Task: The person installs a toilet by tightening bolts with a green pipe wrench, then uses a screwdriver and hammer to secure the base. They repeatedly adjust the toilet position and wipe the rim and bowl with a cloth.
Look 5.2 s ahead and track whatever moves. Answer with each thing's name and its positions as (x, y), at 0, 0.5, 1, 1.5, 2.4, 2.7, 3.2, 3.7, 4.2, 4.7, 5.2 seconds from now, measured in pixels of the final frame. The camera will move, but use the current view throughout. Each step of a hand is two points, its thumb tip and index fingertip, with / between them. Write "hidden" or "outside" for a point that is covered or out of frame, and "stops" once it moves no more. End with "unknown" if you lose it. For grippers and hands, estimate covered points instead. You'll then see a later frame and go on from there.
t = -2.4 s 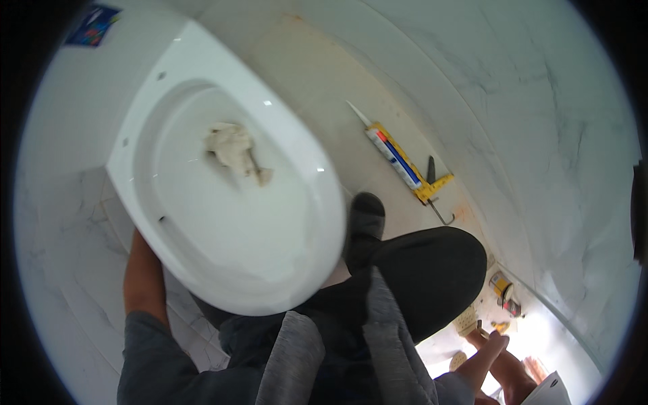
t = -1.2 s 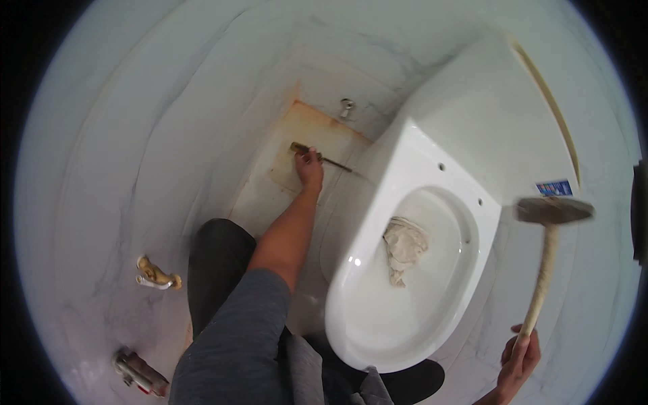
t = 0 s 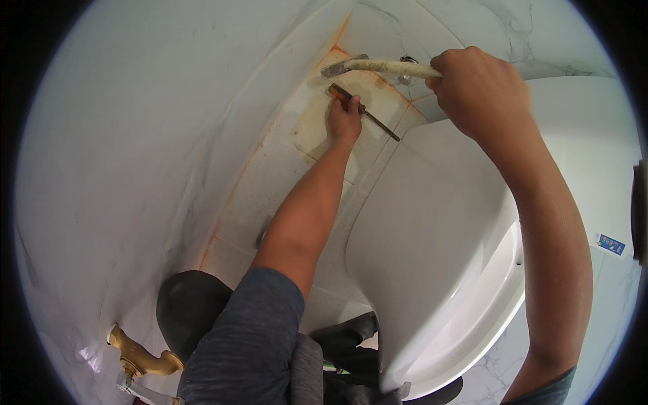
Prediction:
wooden-handled hammer: (385, 67) (379, 64) (340, 70) (338, 68) (335, 77) (329, 69) (337, 67) (338, 71) (356, 70) (352, 71) (337, 78)
right hand: (454, 80)/(452, 81) (429, 74)/(431, 75) (385, 63)/(387, 67) (381, 61)/(383, 67) (380, 71)/(382, 77) (374, 67)/(376, 73) (383, 67)/(383, 71) (382, 70)/(382, 76) (405, 73)/(405, 77) (400, 74)/(401, 81) (374, 83)/(378, 80)

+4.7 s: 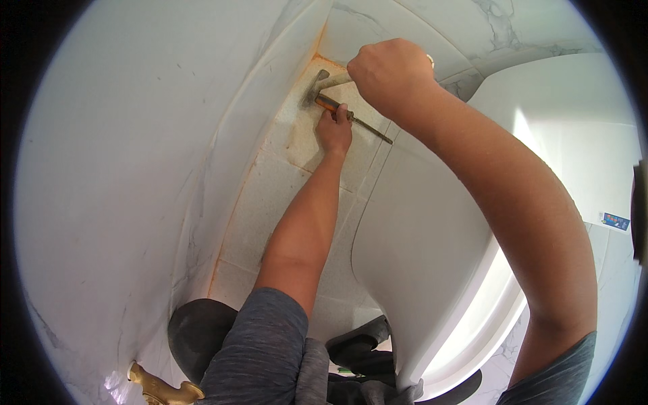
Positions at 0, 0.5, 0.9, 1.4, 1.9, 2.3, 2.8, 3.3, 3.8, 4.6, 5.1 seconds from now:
wooden-handled hammer: (332, 81) (318, 90) (312, 78) (318, 75) (327, 78) (316, 71) (324, 71) (338, 71) (507, 149) (528, 398) (298, 385)
orange and black screwdriver: (351, 116) (353, 117) (354, 118) (354, 117) (357, 118) (358, 117) (359, 117) (360, 115) (339, 103) outside (310, 379)
left hand: (344, 105)/(343, 116) (348, 105)/(342, 115) (348, 107)/(341, 116) (349, 106)/(343, 116) (351, 105)/(345, 117) (351, 106)/(346, 118) (352, 106)/(346, 116) (355, 105)/(347, 117) (343, 94)/(328, 95) outside/(541, 392) (458, 215)/(472, 154)
right hand: (378, 78)/(380, 85) (354, 90)/(358, 87) (358, 78)/(359, 80) (368, 83)/(371, 84) (373, 78)/(379, 83) (371, 79)/(376, 84) (371, 81)/(375, 85) (389, 79)/(392, 84) (552, 236)/(560, 219) outside (293, 380)/(281, 382)

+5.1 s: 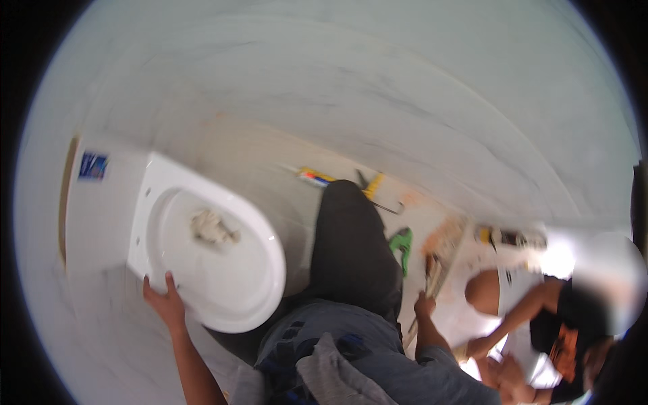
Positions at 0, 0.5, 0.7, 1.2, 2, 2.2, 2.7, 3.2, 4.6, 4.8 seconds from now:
white ceramic toilet: (177, 228) (177, 228) (174, 224) (171, 222) (171, 224) (165, 220) stops
left hand: (167, 274)/(145, 276) (175, 280)/(169, 285) (173, 280)/(169, 285) (174, 279)/(171, 283) (161, 293)/(178, 282) (171, 286)/(180, 281) (203, 241)/(204, 240) (203, 234)/(201, 229) (206, 232)/(207, 226) (211, 230)/(213, 228)
right hand: (420, 290)/(424, 299) (321, 187)/(333, 162) (245, 209)/(263, 174) (252, 212)/(269, 173) (240, 222)/(254, 178) (256, 217)/(256, 178) (266, 197)/(271, 160) (268, 201)/(273, 155) (271, 199)/(274, 159) (269, 203)/(271, 162)

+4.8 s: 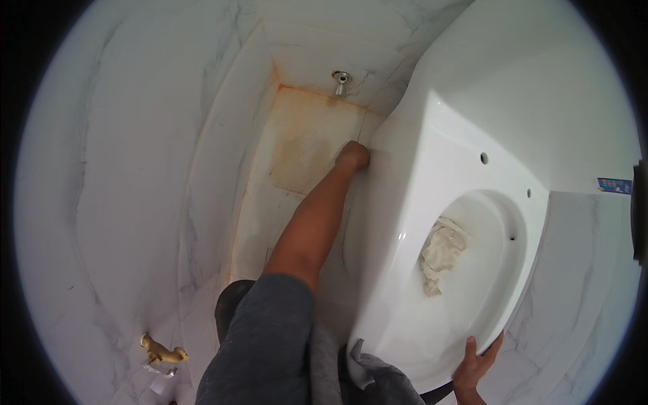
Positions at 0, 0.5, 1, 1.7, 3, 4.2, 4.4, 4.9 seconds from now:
white ceramic toilet: (471, 192) (471, 192) (488, 206) (486, 209) (488, 226) (498, 242) stops
left hand: (360, 159)/(360, 157) (357, 157)/(359, 154) (459, 133)/(414, 88) (451, 127)/(375, 73) (425, 105)/(365, 70) (429, 86)/(368, 51) (419, 85)/(362, 42) (437, 243)/(427, 219)
right hand: (473, 339)/(496, 325) (493, 341)/(496, 333) (462, 342)/(482, 335) (461, 337)/(483, 330) (463, 337)/(496, 326) (468, 290)/(455, 294) (502, 308)/(491, 307) (499, 360)/(498, 352)

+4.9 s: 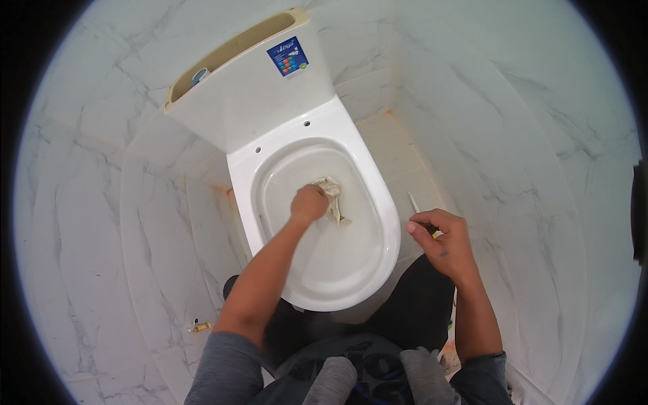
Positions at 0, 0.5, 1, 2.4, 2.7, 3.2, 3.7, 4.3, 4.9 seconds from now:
off-white cloth rag: (329, 195) (258, 154) (250, 177) (281, 206) (277, 208) (271, 188) (196, 145) (208, 172) (202, 176)
yellow caulking gun: (436, 234) (436, 234) (436, 234) (436, 234) (436, 234) (436, 234) (441, 249) (435, 239) (435, 239)
left hand: (330, 197)/(319, 191) (201, 136)/(220, 132) (186, 154)/(211, 140) (274, 182)/(288, 171) (303, 187)/(298, 167) (272, 158)/(284, 157) (199, 164)/(191, 133) (208, 195)/(203, 171) (208, 193)/(203, 166)
right hand: (411, 225)/(413, 220) (378, 190)/(380, 187) (335, 190)/(350, 180) (333, 174)/(290, 187) (308, 193)/(286, 185) (289, 242)/(286, 219) (426, 223)/(430, 218) (357, 163)/(347, 149) (348, 158)/(336, 149)

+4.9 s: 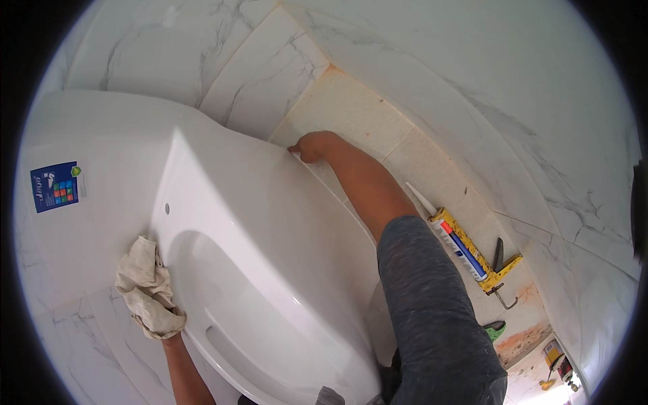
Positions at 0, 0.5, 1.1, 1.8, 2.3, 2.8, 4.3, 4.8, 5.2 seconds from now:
off-white cloth rag: (148, 288) (149, 285) (149, 282) (145, 248) (152, 230) (148, 223) (139, 240) (147, 278) (153, 295)
left hand: (168, 292)/(142, 278) (169, 294)/(143, 279) (169, 290)/(144, 277) (162, 262)/(139, 245) (167, 243)/(143, 230) (163, 233)/(138, 221) (154, 243)/(137, 235) (153, 268)/(143, 255) (147, 282)/(145, 261)
right hand: (307, 159)/(289, 150) (316, 164)/(293, 155) (329, 175)/(314, 168) (400, 269)/(382, 248) (418, 290)/(406, 275) (375, 289)/(384, 266) (392, 263)/(385, 249) (375, 208)/(361, 199) (322, 166)/(307, 152)

